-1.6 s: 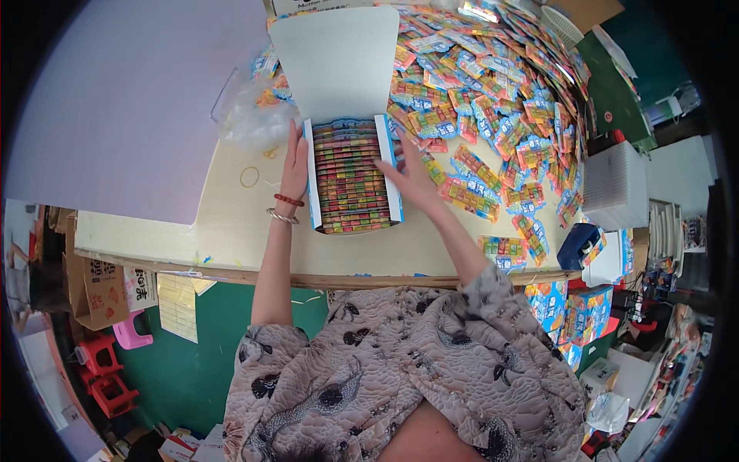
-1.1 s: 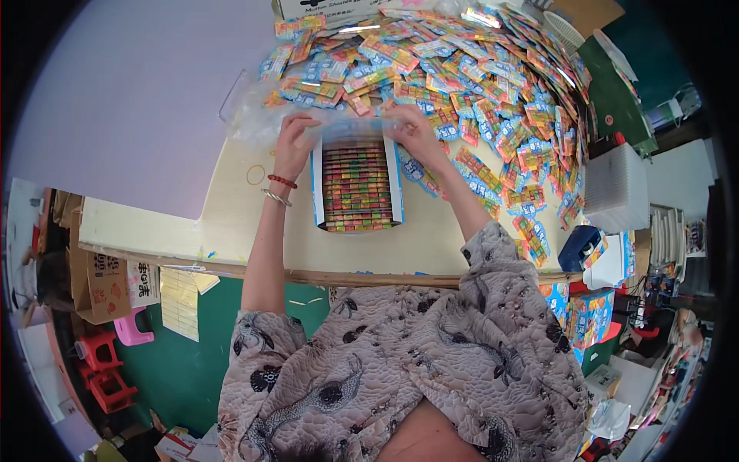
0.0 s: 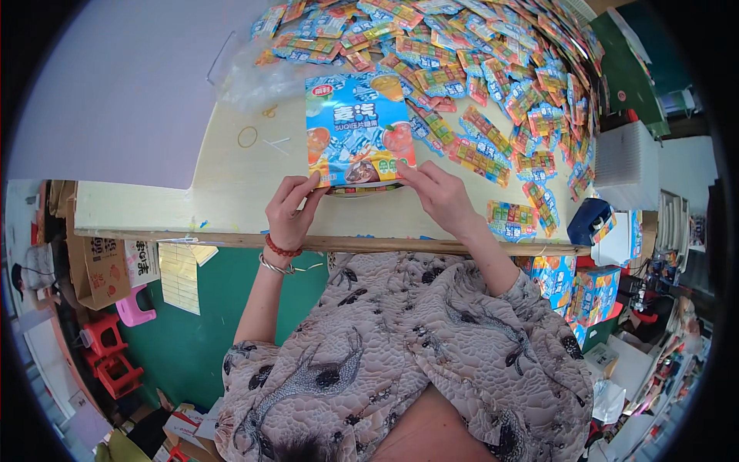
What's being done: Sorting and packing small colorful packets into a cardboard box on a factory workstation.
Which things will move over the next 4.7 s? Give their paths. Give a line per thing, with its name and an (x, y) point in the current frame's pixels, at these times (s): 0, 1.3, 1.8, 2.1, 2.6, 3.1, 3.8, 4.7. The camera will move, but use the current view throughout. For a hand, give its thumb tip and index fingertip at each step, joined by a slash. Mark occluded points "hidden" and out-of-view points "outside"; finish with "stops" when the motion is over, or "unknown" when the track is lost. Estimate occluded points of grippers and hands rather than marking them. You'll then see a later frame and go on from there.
blue candy box filled with packets: (358, 133) (345, 145) (348, 141) (347, 142) (350, 140) (361, 139) (358, 139) (340, 140)
left hand: (323, 191)/(320, 172) (363, 203)/(375, 188) (369, 197)/(379, 183) (369, 198)/(378, 183) (369, 194)/(379, 179) (380, 201)/(373, 180) (382, 205)/(383, 186) (340, 187)/(315, 154)
right hand: (410, 184)/(399, 166) (453, 195)/(464, 180) (595, 235)/(587, 238) (583, 249)/(579, 249) (567, 235)/(563, 234) (402, 197)/(398, 204) (388, 200)/(381, 201) (405, 122)/(392, 129)

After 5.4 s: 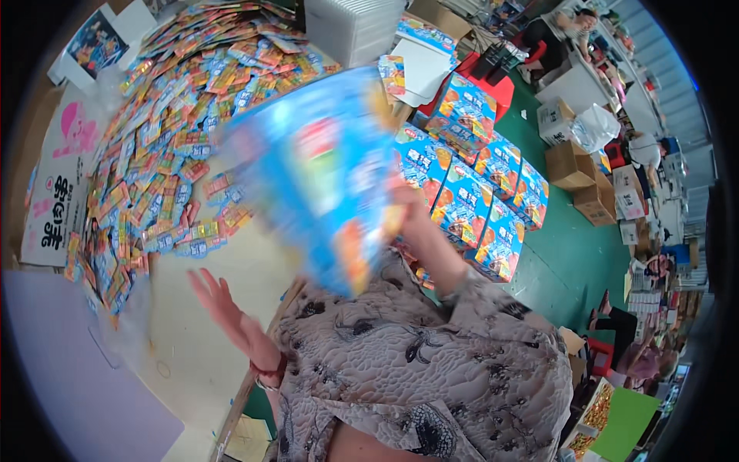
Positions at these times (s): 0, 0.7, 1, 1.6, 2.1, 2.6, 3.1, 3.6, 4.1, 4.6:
blue candy box filled with packets: (318, 173) (502, 196) (511, 155) stops
left hand: (243, 300)/(198, 280) (301, 301)/(267, 274) (306, 290)/(270, 266) unknown
right hand: (398, 201)/(369, 169) (527, 163)/(520, 158) (529, 152)/(532, 150) (315, 200)/(304, 194) (289, 217)/(280, 215) (288, 212)/(280, 211) (292, 220)/(282, 220) (294, 228)/(284, 227) (297, 228)/(286, 227) (302, 230)/(290, 228)

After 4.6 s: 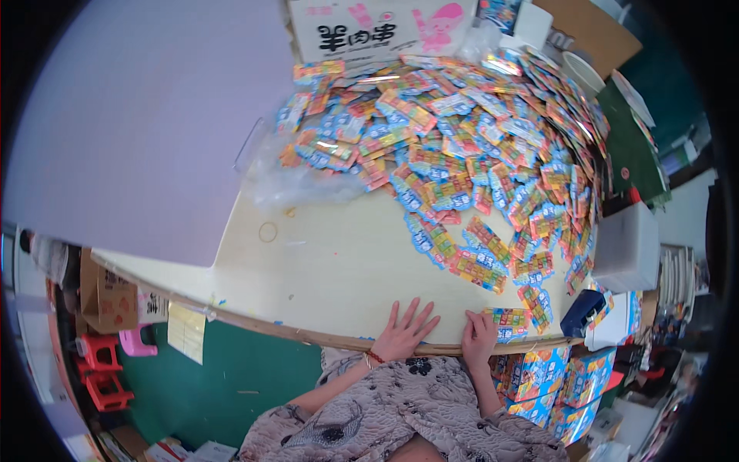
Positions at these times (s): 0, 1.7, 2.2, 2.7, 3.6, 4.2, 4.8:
heap of colorful candy packets: (473, 139) (473, 139) (473, 139) (495, 149) (497, 142) (470, 140) (482, 156)
left hand: (430, 355)/(439, 316) (399, 344)/(418, 327) (403, 318)/(429, 300) (514, 125)/(535, 102) (514, 110)/(534, 107) (446, 148)/(472, 129) (424, 183)/(437, 141)
right hand: (472, 322)/(471, 313) (590, 182)/(599, 176) (603, 136)/(608, 138) (602, 132)/(607, 140) (571, 120)/(572, 112) (511, 113)/(511, 90) (507, 123)/(512, 103)

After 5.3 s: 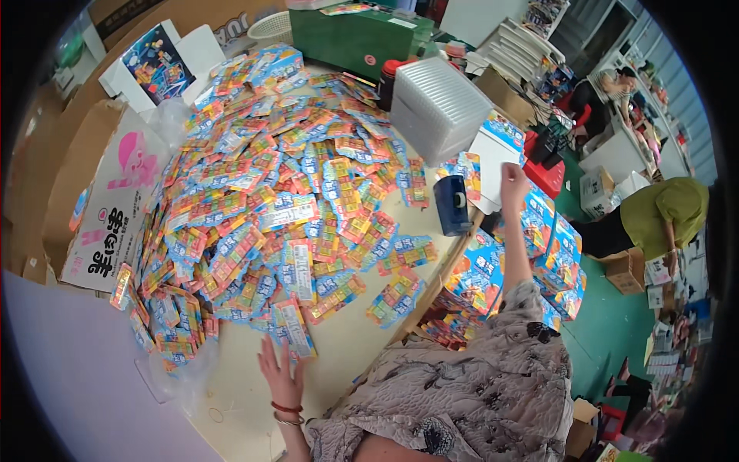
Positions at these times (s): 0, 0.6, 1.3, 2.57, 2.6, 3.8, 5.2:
empty candy box with white interior: hidden hidden (504, 154) (492, 165) (493, 166) (536, 16) (244, 303)
left hand: (303, 361)/(284, 337) (346, 373)/(327, 351) unknown
right hand: (506, 166)/(507, 164) (504, 151)/(505, 117) (504, 141)/(507, 113) (477, 134)/(478, 118) (479, 136)/(481, 119) (546, 54)/(592, 31) (275, 340)/(273, 266)

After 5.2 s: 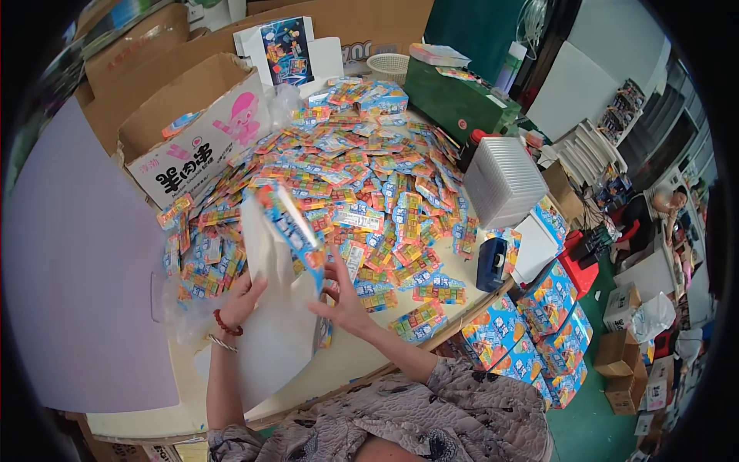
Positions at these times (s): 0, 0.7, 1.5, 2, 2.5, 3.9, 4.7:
empty candy box with white interior: (281, 277) (273, 313) (289, 339) (287, 350) (284, 354) (235, 345) (235, 345)
single colorful candy packet: (458, 74) hidden hidden hidden hidden (449, 109) (487, 278)
left hand: (266, 282)/(268, 270) (280, 298)/(283, 292) (284, 400)/(285, 391) (298, 369)/(286, 368) (324, 391)/(304, 388) (285, 395)/(275, 388) (481, 331)/(478, 295)
right hand: (306, 308)/(332, 249) (331, 288)/(340, 250) (323, 296)/(320, 282) (292, 339)/(283, 338) (274, 336)/(270, 334) (466, 143)/(459, 146) (562, 276)/(547, 257)

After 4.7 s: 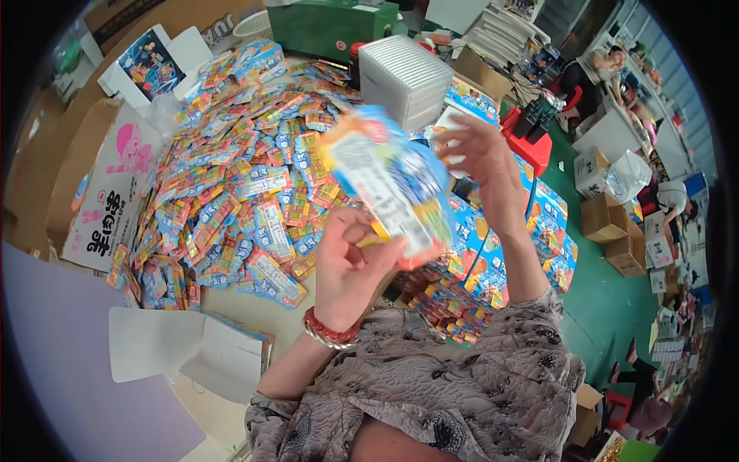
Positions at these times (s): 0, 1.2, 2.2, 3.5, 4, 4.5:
single colorful candy packet: (387, 188) (388, 147) (379, 148) (431, 64) outside (356, 0)
left hand: (402, 252)/(384, 212) (418, 199)/(396, 159) (412, 197)/(389, 158) (190, 423)/(179, 396) (129, 199)/(133, 201) (123, 206)/(125, 202)
right hand: (479, 153)/(453, 137) (452, 146)/(451, 158) (446, 147)/(443, 157) (455, 84)/(459, 80) outside (367, 7)/(362, 1)

